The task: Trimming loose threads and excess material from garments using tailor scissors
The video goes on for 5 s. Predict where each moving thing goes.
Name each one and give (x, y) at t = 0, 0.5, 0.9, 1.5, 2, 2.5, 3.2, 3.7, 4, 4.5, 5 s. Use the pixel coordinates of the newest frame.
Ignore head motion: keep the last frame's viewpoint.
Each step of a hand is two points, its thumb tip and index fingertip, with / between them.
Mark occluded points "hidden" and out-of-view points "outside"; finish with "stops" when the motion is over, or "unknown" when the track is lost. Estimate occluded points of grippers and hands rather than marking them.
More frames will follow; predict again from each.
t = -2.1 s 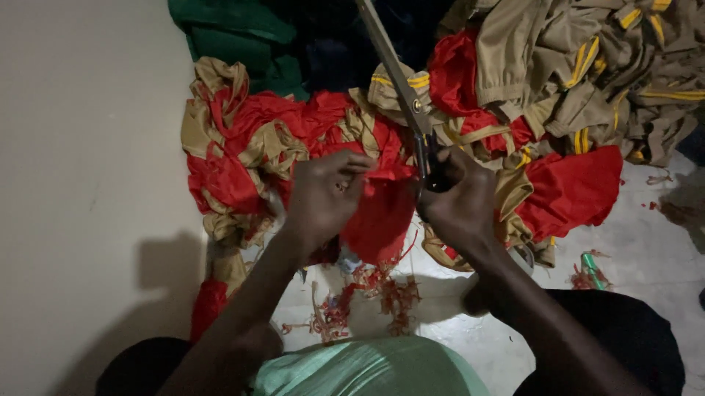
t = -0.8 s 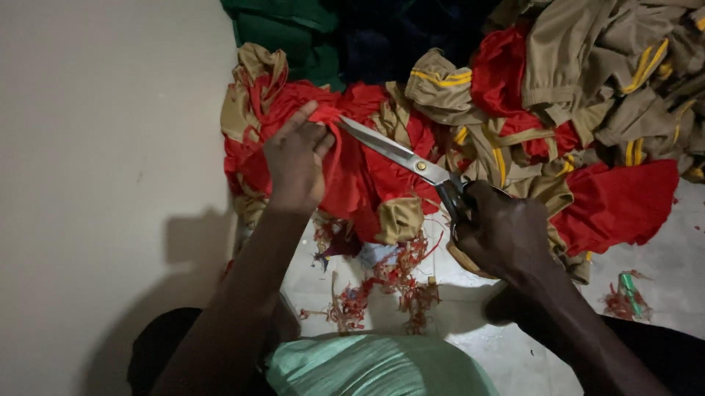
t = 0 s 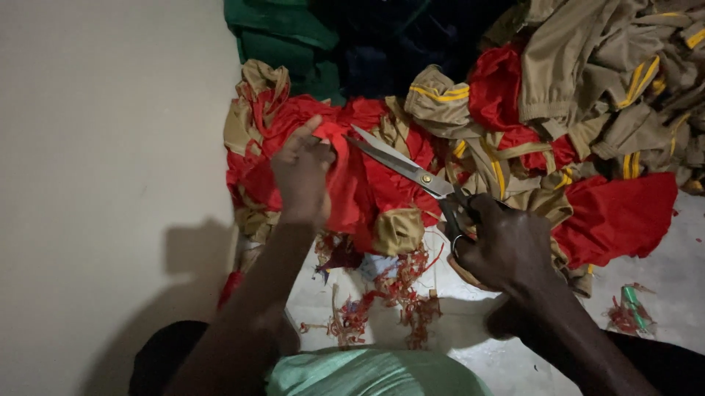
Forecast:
black-handled tailor scissors: (426, 178) (424, 181) (418, 180) (448, 135) (429, 147) (430, 142) (458, 137) (430, 145) (446, 138) (448, 136) (419, 191)
red shirt with tan collar and sleeves: (355, 192) (353, 199) (359, 201) (391, 212) (400, 208) (399, 209) (386, 216) (386, 210) (402, 235) (394, 230) (366, 221)
left hand: (325, 147)/(315, 117) (325, 146)/(320, 119) (336, 152)/(324, 121) (386, 162)/(397, 147) (387, 166)/(382, 151) (417, 193)/(401, 140) (317, 144)/(318, 126) (390, 198)/(362, 114) (412, 226)/(405, 152) (397, 179)/(393, 176) (330, 137)/(340, 155)
right hand: (466, 235)/(475, 213) (460, 238)/(471, 222) (457, 236)/(467, 217) (442, 199)/(463, 201) (442, 218)/(446, 214) (426, 210)/(451, 206) (456, 220)/(460, 211) (424, 214)/(441, 207) (423, 215)/(444, 208) (418, 209)/(440, 203) (435, 246)/(467, 233)

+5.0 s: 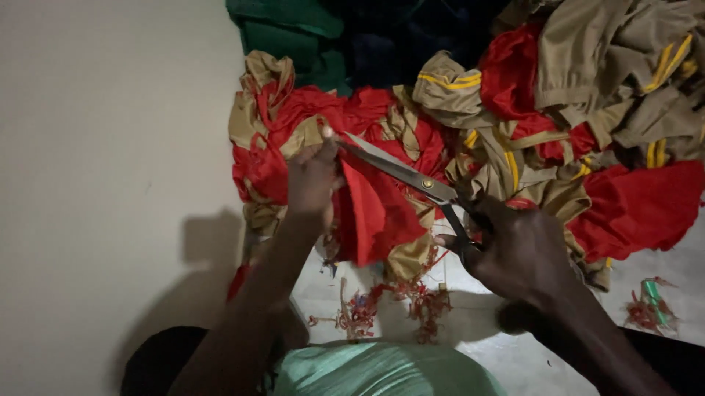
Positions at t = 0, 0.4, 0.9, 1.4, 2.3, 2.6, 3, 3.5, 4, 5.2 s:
black-handled tailor scissors: (427, 184) (427, 181) (459, 154) (445, 180) (430, 180) (446, 135) (456, 120) (495, 114) (493, 116) (424, 176)
red shirt with tan collar and sleeves: (372, 215) (371, 210) (373, 209) (375, 206) (373, 208) (405, 210) (417, 223) (438, 242) (440, 244) (376, 213)
left hand: (335, 128)/(345, 147) (349, 125)/(358, 157) (356, 138)/(344, 148) (349, 159)/(351, 141) (359, 161)/(343, 135) (411, 178)/(401, 139) (410, 183)/(422, 177) (428, 180)/(429, 158) (429, 200)/(435, 195) (325, 132)/(329, 162)
right hand: (444, 241)/(478, 227) (455, 240)/(484, 224) (486, 223)/(496, 207) (463, 233)/(485, 223) (448, 238)/(463, 225) (432, 211)/(455, 206) (453, 195)/(467, 184) (458, 180)/(467, 175) (457, 179)/(468, 179) (470, 221)/(479, 205)

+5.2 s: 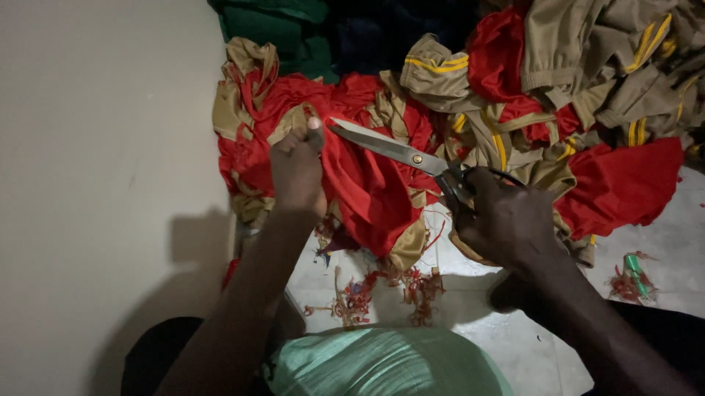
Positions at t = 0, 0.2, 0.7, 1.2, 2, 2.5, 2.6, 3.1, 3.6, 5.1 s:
black-handled tailor scissors: (418, 160) (413, 162) (417, 158) (425, 166) (429, 142) (423, 151) (424, 150) (444, 217) (430, 211) (450, 120)
red shirt with tan collar and sleeves: (369, 198) (370, 197) (374, 193) (379, 193) (381, 191) (379, 191) (379, 191) (356, 175) (366, 168) (382, 224)
left hand: (314, 116)/(319, 147) (317, 118)/(321, 147) (328, 120)/(334, 129) (335, 118)/(320, 118) (343, 128)/(335, 120) (335, 115)/(320, 114) (332, 111)/(318, 109) (308, 95)/(292, 96) (342, 105)/(331, 98) (388, 184)/(387, 190)
right hand: (464, 204)/(473, 188) (455, 213)/(465, 196) (452, 210)/(460, 203) (431, 229)/(461, 224) (421, 206)/(449, 204) (443, 211)/(458, 201) (447, 207)/(458, 198) (450, 240)/(460, 233) (438, 256)/(440, 241) (433, 171)/(444, 179)

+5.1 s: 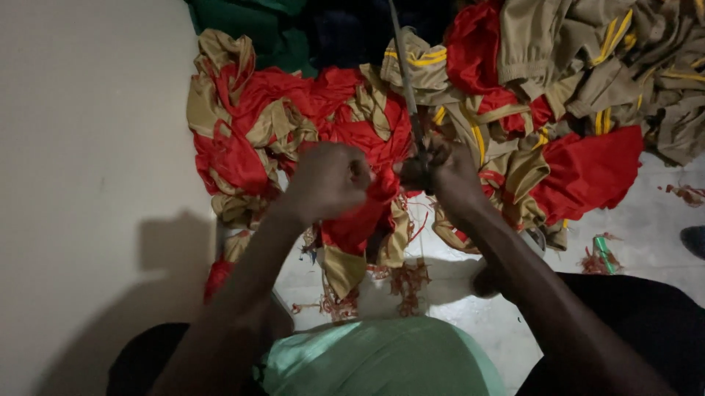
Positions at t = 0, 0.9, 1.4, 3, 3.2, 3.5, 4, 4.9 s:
black-handled tailor scissors: (413, 112) (405, 231) (390, 246) (412, 278) stops
red shirt with tan collar and sleeves: (358, 220) (301, 163) (311, 156) (478, 177) (453, 167) (442, 143) (438, 156) (388, 164)
left hand: (362, 180)/(361, 186) (274, 87)/(284, 80) (301, 94)/(297, 104) unknown
right hand: (405, 166)/(416, 173) (412, 251)/(418, 247) (386, 274)/(392, 275) (453, 161)/(442, 163) (462, 163)/(450, 164) (485, 157)/(470, 160) (480, 93)/(460, 101) (490, 128)/(525, 97)

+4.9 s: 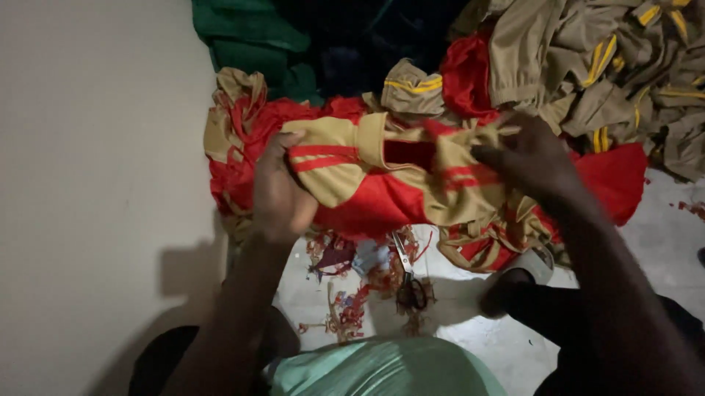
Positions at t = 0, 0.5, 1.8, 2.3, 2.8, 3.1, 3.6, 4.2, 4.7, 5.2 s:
red shirt with tan collar and sleeves: (386, 181) (357, 193) (421, 259) (403, 203) (397, 180) (399, 194) (413, 194) (385, 220) (377, 221) (383, 213)
left hand: (296, 138)/(308, 123) (325, 129)/(325, 125) (433, 227)/(409, 240) (387, 164)/(410, 172) (391, 181)/(388, 164) (424, 223)/(415, 190) (367, 187)/(365, 194) (410, 199)/(388, 192) (368, 170)/(350, 176) (377, 168)/(375, 164)
right hand: (475, 148)/(504, 121) (394, 173)/(396, 167) (422, 156)/(430, 157) (445, 158)/(447, 171) (443, 155)/(432, 174) (408, 215)/(396, 202) (473, 136)/(509, 62) (427, 197)/(419, 190) (404, 200)/(394, 191) (396, 228)/(388, 205)

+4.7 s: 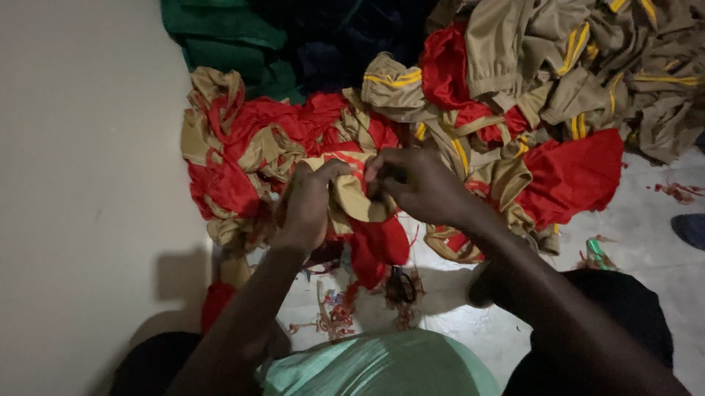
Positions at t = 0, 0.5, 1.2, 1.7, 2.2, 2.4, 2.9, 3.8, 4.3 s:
black-handled tailor scissors: (398, 275) (398, 275) (398, 275) (398, 275) (398, 275) (398, 275) (398, 275) (391, 290) hidden
red shirt with tan collar and sleeves: (363, 215) (370, 206) (347, 176) (375, 208) (513, 128) (530, 86) (513, 184) stops
left hand: (343, 164)/(327, 171) (348, 162)/(348, 158) (315, 138)/(312, 166) (363, 203)/(342, 161) (543, 83)/(549, 56) (549, 65)/(552, 36) (416, 204)/(418, 193) (346, 223)/(340, 208) (352, 214)/(354, 214)
right hand: (379, 193)/(368, 183) (376, 221)/(369, 198) (422, 122)/(436, 87) (397, 184)/(404, 171) (674, 50)/(704, 40) (579, 122)/(600, 99) (479, 222)/(479, 194) (404, 284)/(404, 280) (386, 275)/(400, 284)

